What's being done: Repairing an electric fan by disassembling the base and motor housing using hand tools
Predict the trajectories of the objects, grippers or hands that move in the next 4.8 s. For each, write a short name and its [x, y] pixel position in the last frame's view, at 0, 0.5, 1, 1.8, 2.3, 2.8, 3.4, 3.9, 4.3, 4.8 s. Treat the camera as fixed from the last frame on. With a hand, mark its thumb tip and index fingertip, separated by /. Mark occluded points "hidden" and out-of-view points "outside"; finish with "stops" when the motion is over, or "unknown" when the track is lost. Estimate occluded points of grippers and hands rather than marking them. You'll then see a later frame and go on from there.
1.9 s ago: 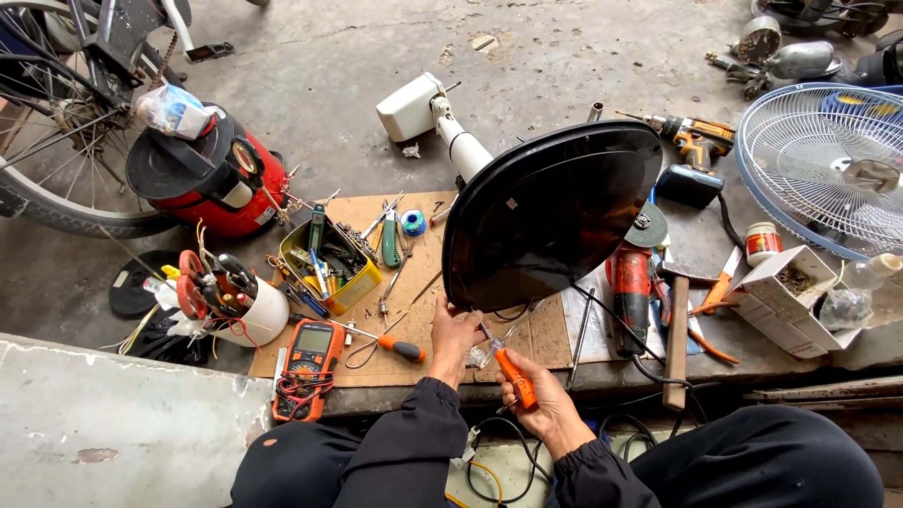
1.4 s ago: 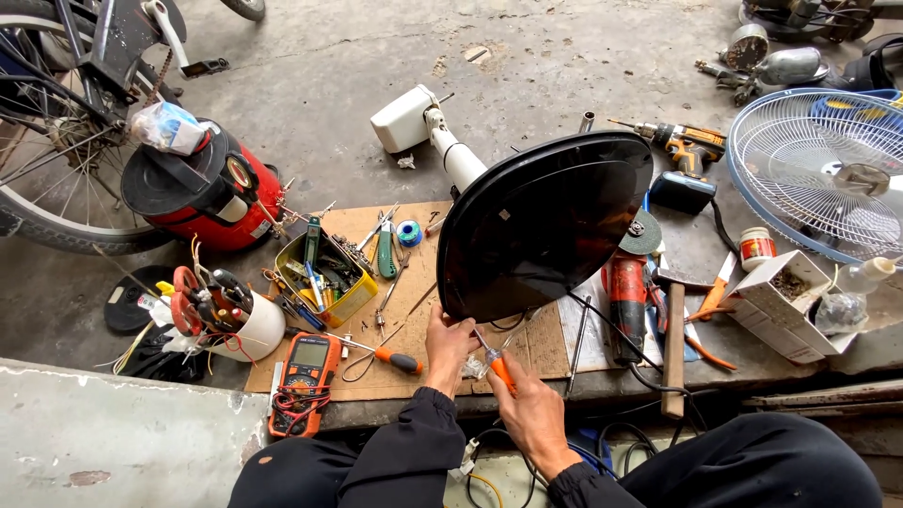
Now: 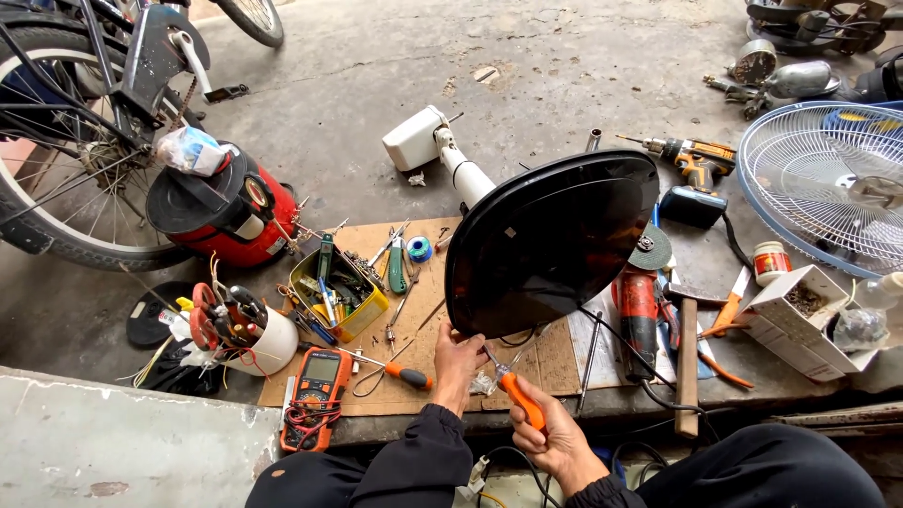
left hand: [481, 336]/[469, 325] [480, 341]/[471, 328] [480, 341]/[470, 332] [479, 345]/[470, 336] [473, 348]/[471, 331] [471, 350]/[471, 331] [414, 355]/[409, 340] [376, 346]/[373, 347] [373, 347]/[372, 351] [448, 372]/[441, 367]
right hand: [520, 378]/[506, 383] [493, 426]/[517, 373] [505, 404]/[510, 367] [502, 395]/[514, 378] [505, 389]/[513, 377] [506, 389]/[505, 382] [503, 387]/[505, 381] [500, 383]/[499, 381] [499, 384]/[497, 381] [505, 397]/[510, 385]

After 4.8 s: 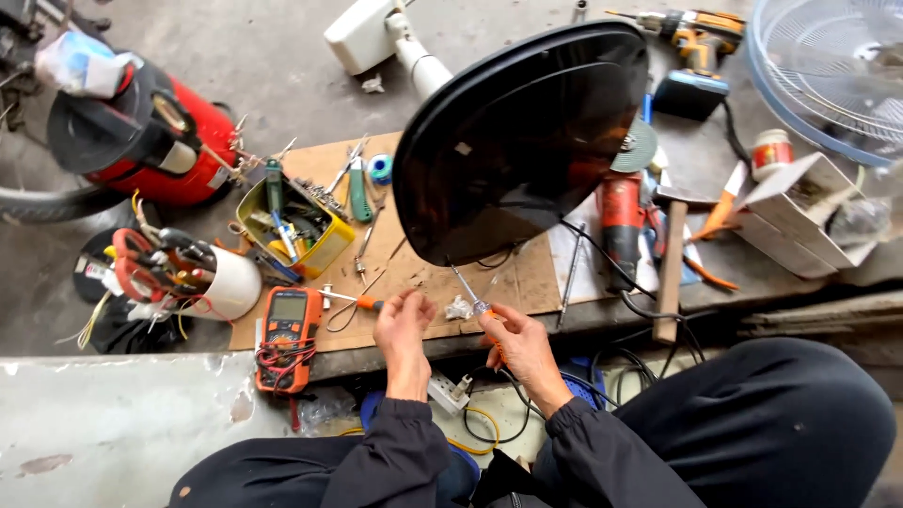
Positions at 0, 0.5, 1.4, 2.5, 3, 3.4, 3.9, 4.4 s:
electric fan with black base and white stand: [511, 135] [511, 135] [511, 135] [511, 135] [511, 135] [503, 118] [501, 107] [532, 129]
orange screwdriver with clear collar: [484, 313] [530, 338] [537, 336] [577, 331] [602, 313] [607, 303] [601, 308] [576, 324]
left hand: [422, 296]/[415, 291] [484, 265]/[491, 275] [490, 262]/[497, 278] [562, 277]/[572, 280] [535, 250]/[516, 250] [515, 228]/[517, 236] [499, 231]/[497, 230] [463, 233]/[460, 236]
right hand: [481, 317]/[487, 304] [527, 346]/[531, 321] [536, 350]/[537, 323] [576, 333]/[575, 319] [600, 316]/[598, 301] [606, 304]/[605, 290] [600, 308]/[599, 294] [576, 331]/[573, 315]

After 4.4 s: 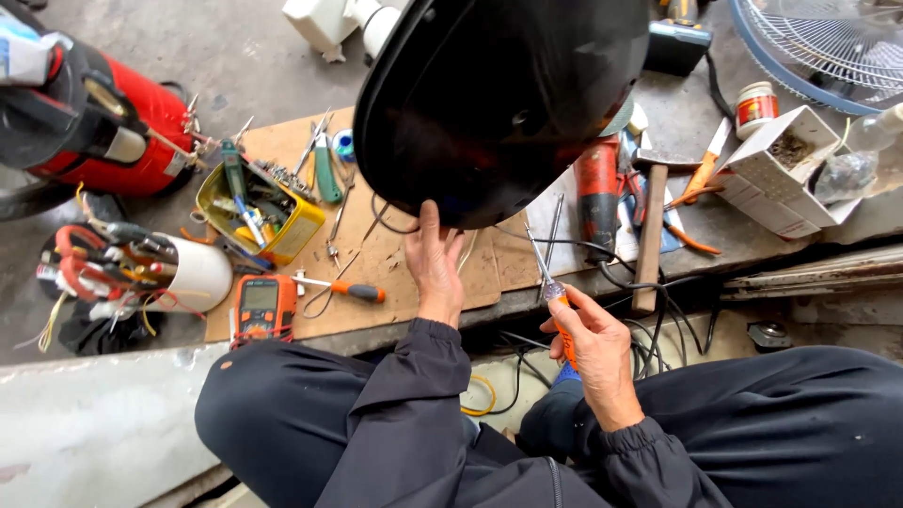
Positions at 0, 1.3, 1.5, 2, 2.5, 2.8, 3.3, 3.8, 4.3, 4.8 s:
electric fan with black base and white stand: [494, 87] [494, 102] [495, 101] [493, 101] [494, 100] [494, 99] [492, 108] stops
orange screwdriver with clear collar: [555, 296] [532, 281] [530, 278] [530, 277] [529, 273] [527, 267] [530, 275] [527, 278] [535, 279] [537, 280]
left hand: [430, 207]/[431, 210] [433, 216]/[434, 211] [434, 215]/[434, 212] [431, 211]/[434, 209] [431, 210]/[434, 210] [432, 210]/[435, 209] [422, 218]/[432, 220] [511, 258]/[510, 265] [522, 248]/[527, 251] [523, 244]/[525, 252]
right hand: [553, 303]/[552, 287] [526, 287]/[537, 271] [526, 285]/[537, 270] [525, 284]/[538, 269] [523, 282]/[536, 266] [522, 275]/[534, 259] [528, 261]/[528, 278] [517, 265]/[519, 283] [582, 283]/[559, 298] [550, 321]/[563, 291]

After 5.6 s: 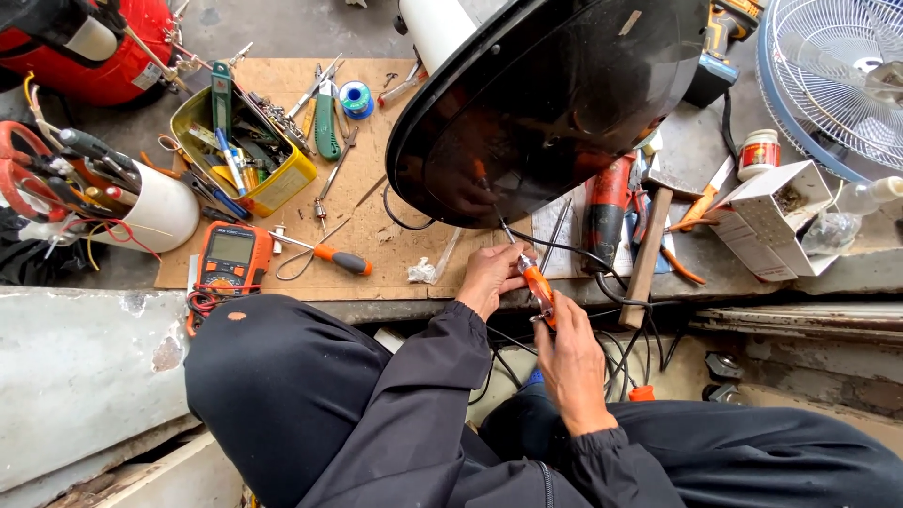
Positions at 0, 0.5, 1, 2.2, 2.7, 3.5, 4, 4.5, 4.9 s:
right hand: [539, 325]/[555, 291] [555, 312]/[605, 289] [565, 289]/[536, 291] [552, 291]/[522, 305] [530, 311]/[551, 290] [530, 324]/[548, 285] [543, 300]/[533, 301] [521, 326]/[564, 292] [533, 312]/[549, 287]

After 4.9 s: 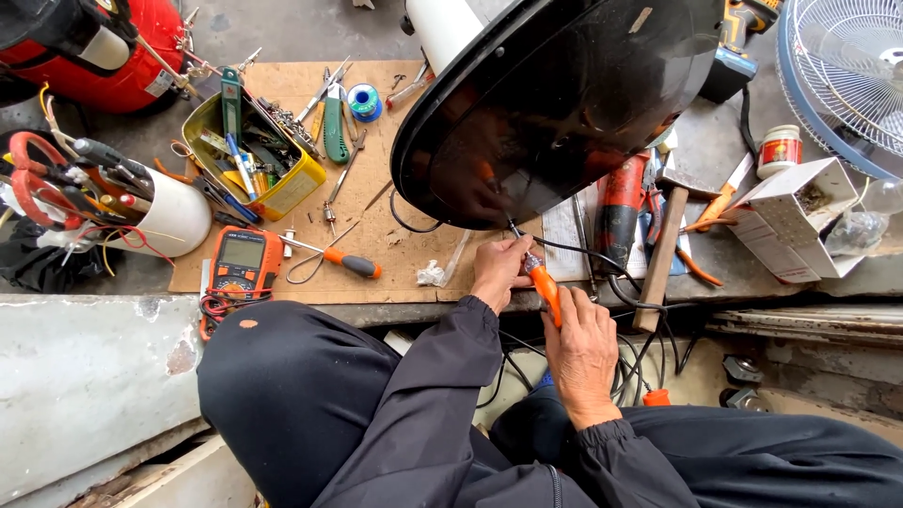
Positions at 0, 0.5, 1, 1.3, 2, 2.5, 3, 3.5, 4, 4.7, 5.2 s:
electric fan with black base and white stand: [545, 95] [545, 95] [545, 95] [545, 95] [545, 95] [545, 95] [574, 80] [550, 90] [541, 89] stops
orange screwdriver with clear collar: [539, 278] [540, 281] [534, 280] [533, 275] [534, 275] [530, 280] [544, 284] [778, 70] [748, 28] [735, 44] [741, 31]
left hand: [534, 236]/[535, 243] [531, 237]/[531, 242] [528, 239]/[530, 243] [528, 240]/[532, 245] [528, 237]/[531, 243] [525, 240]/[525, 244] outside outside outside stops
right hand: [545, 315]/[562, 289] [542, 310]/[555, 295] [533, 305]/[550, 295] [537, 291]/[540, 286] [529, 283]/[531, 284] [537, 270]/[531, 296] [552, 283]/[533, 290] [763, 94]/[784, 53] [736, 70]/[771, 5] [769, 36]/[715, 55] [732, 42]/outside

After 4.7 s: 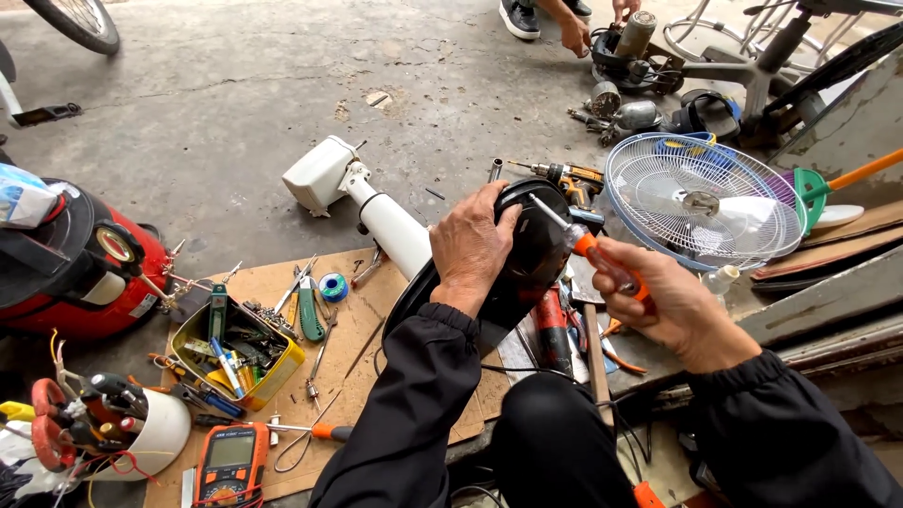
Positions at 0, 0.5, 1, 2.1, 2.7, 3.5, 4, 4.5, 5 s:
electric fan with black base and white stand: [474, 271] [475, 272] [474, 273] [470, 272] [468, 273] [472, 278] [439, 298] [446, 300] [436, 297]
orange screwdriver with clear collar: [586, 246] [586, 239] [586, 248] [591, 244] [592, 244] [589, 274] [650, 274] [598, 280] [602, 299]
left hand: [517, 207]/[505, 185] [517, 209]/[506, 188] [518, 209]/[506, 188] [518, 209]/[505, 188] [522, 208]/[508, 188] [506, 219]/[485, 199] [421, 270]/[409, 218] [431, 254]/[417, 230] [418, 265]/[409, 238]
right hand: [600, 243]/[578, 249] [584, 246]/[585, 222] [584, 224]/[583, 260] [599, 234]/[582, 247] [607, 226]/[593, 253] [607, 267]/[577, 277] [651, 271]/[641, 286] [603, 278]/[587, 291] [615, 302]/[598, 303]

